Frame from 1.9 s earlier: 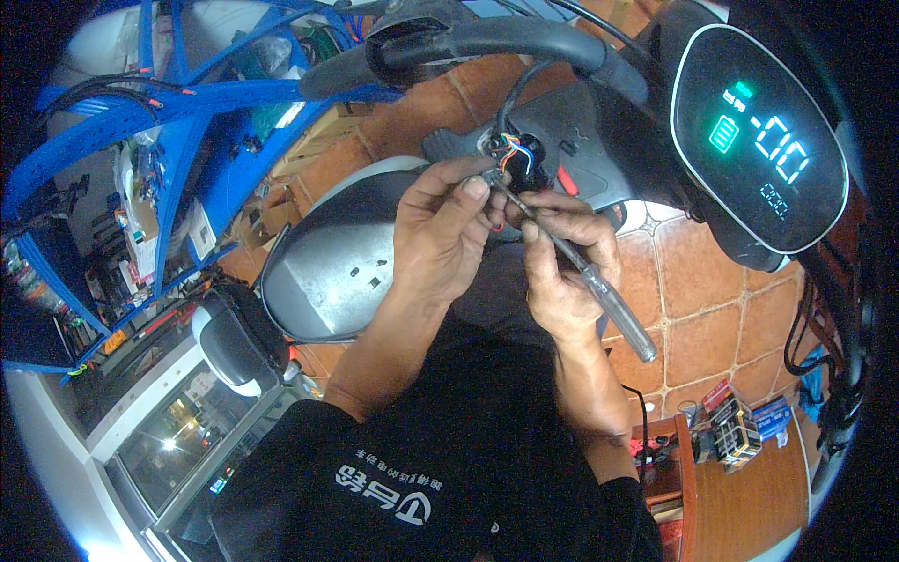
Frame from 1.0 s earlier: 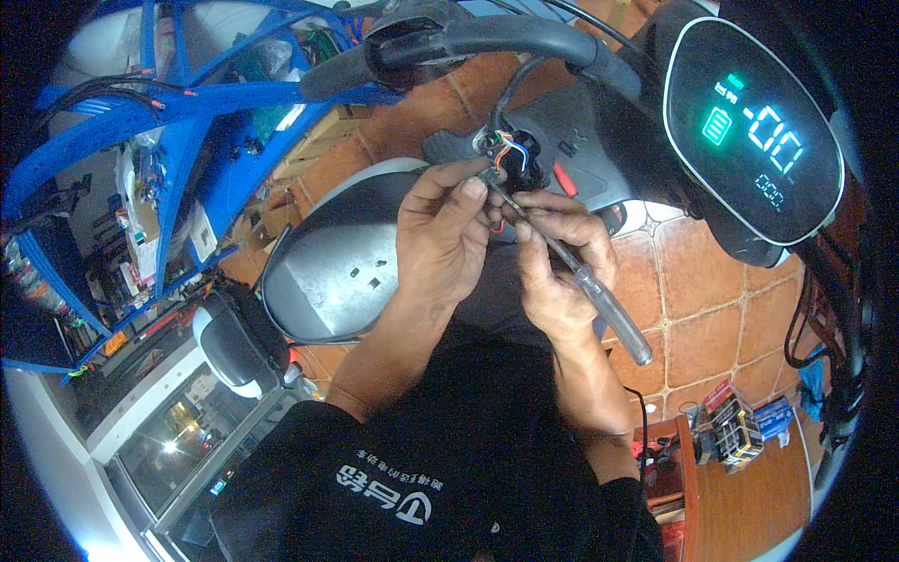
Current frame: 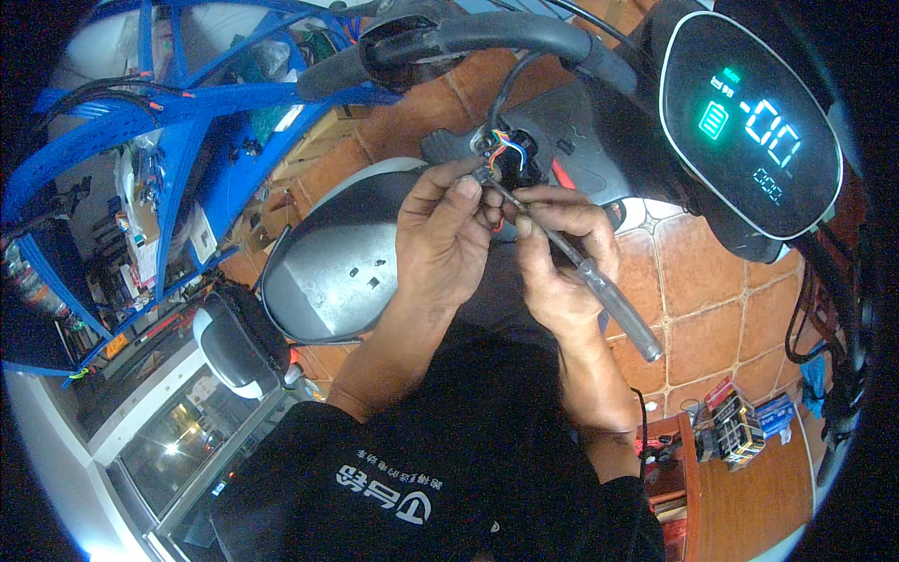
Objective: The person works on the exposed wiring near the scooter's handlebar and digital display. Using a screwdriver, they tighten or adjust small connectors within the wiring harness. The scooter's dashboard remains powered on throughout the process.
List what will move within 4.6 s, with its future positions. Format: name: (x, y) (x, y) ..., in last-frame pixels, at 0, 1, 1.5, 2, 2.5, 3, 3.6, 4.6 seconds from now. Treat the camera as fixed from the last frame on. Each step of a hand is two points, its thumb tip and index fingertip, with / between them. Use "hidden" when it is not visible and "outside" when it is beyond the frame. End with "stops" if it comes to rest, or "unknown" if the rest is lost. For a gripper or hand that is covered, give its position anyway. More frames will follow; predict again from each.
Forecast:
clear-handled screwdriver: (579, 264) (593, 247) (605, 225) (586, 223) (569, 227) (526, 190) hidden (590, 188)
black handlebar switch with coloured wires and connector: (504, 156) (502, 148) (504, 145) (491, 148) (471, 148) (456, 143) (429, 153) (484, 130)
left hand: (465, 186)/(471, 163) (469, 182)/(476, 159) (470, 178)/(480, 155) (456, 177)/(467, 156) (445, 172)/(449, 151) (430, 175)/(437, 154) (414, 187)/(410, 154) (456, 157)/(462, 141)
right hand: (522, 219)/(540, 216) (528, 205)/(544, 197) (536, 194)/(545, 189) (522, 195)/(531, 182) (506, 195)/(511, 188) (482, 182)/(487, 172) (518, 200)/(515, 188) (534, 170)/(535, 162)

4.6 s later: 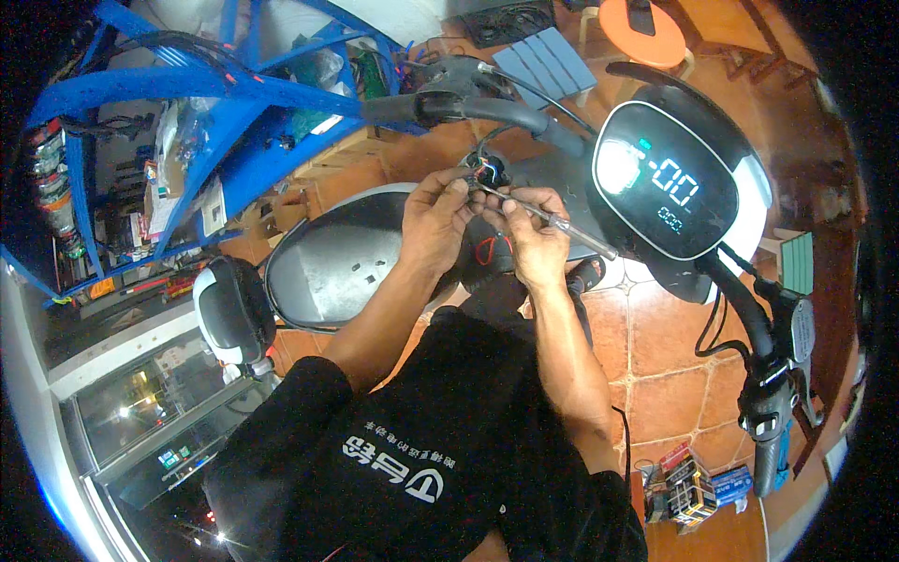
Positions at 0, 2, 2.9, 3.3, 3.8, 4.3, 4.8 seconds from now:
clear-handled screwdriver: (548, 219) (543, 286) (514, 289) (546, 261) (528, 279) (535, 275) (537, 281)
black handlebar switch with coloured wires and connector: (482, 169) (479, 242) (461, 228) (492, 195) (496, 189) (501, 192) (504, 192)
left hand: (459, 183)/(466, 173) (456, 238)/(460, 240) (441, 221)/(448, 226) (459, 207)/(472, 198) (467, 204)/(481, 189) (469, 211)/(482, 196) (474, 214)/(484, 196)
right hand: (510, 201)/(512, 196) (496, 268)/(509, 261) (479, 274)/(479, 270) (509, 246)/(517, 238) (497, 243)/(510, 238) (502, 243)/(515, 238) (506, 247)/(518, 242)

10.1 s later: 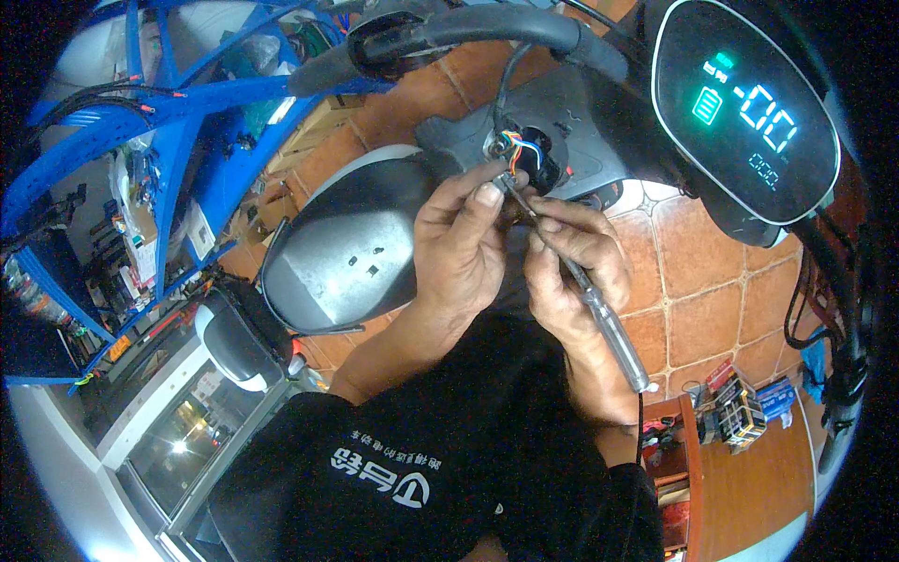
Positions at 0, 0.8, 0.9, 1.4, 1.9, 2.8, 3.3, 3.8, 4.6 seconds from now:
clear-handled screwdriver: (584, 288) (584, 291) (585, 291) (584, 293) (585, 292) (560, 300) (567, 300) (566, 299) (573, 303)
right hand: (529, 230)/(548, 229) (531, 232)/(550, 235) (532, 234)/(550, 237) (532, 235)/(550, 240) (530, 237)/(545, 240) (519, 245)/(528, 248) (517, 247)/(528, 248) (520, 243)/(532, 245) (527, 246)/(535, 245)

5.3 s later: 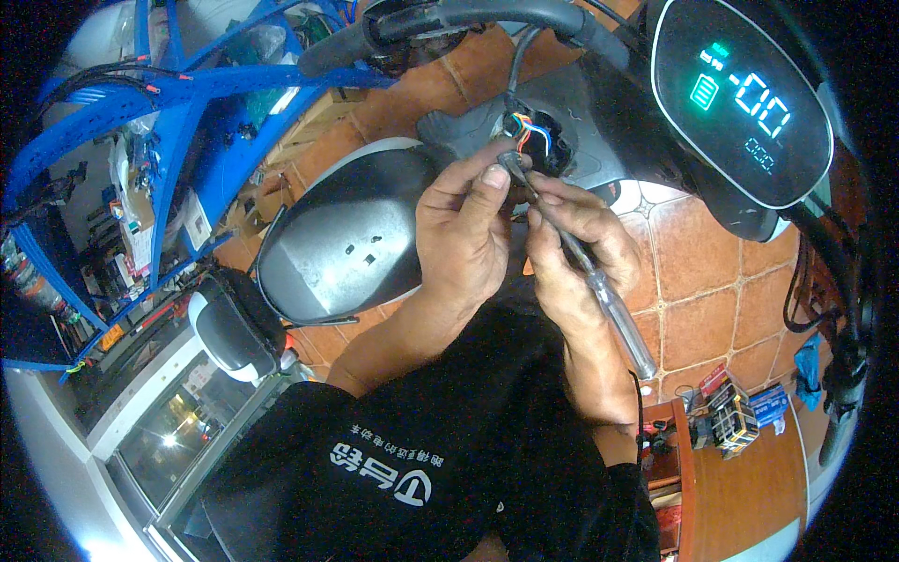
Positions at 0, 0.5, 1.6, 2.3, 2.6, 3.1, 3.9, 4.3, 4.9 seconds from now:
clear-handled screwdriver: (590, 270) (595, 268) (610, 257) (620, 249) (618, 247) (621, 245) (623, 245) stops
right hand: (530, 216)/(547, 209) (536, 212)/(552, 206) (546, 206)/(569, 200) (556, 201)/(575, 195) stops

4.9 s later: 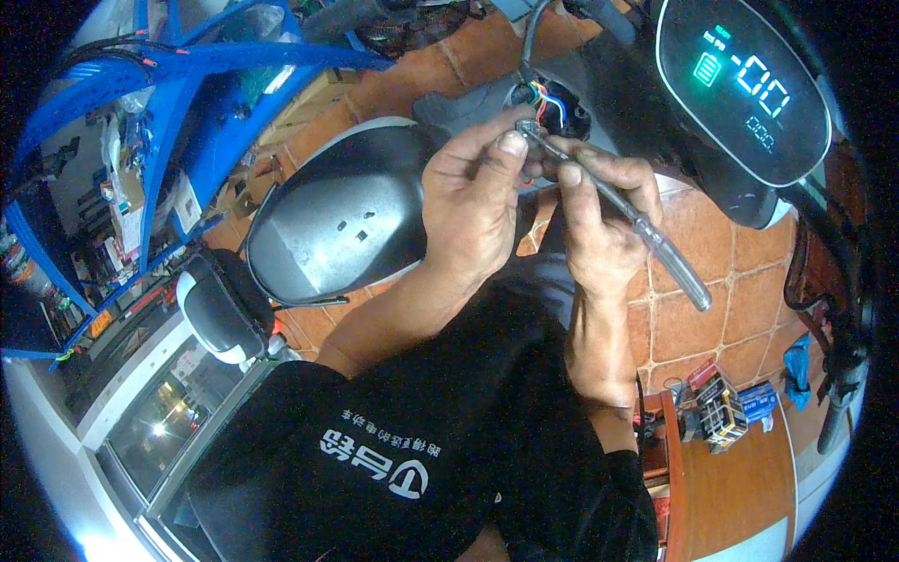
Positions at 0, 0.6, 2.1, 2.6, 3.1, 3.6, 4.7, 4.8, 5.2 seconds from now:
clear-handled screwdriver: (634, 216) (633, 216) (629, 225) (624, 226) (623, 226) (625, 227) (625, 223) (624, 223) (618, 229)

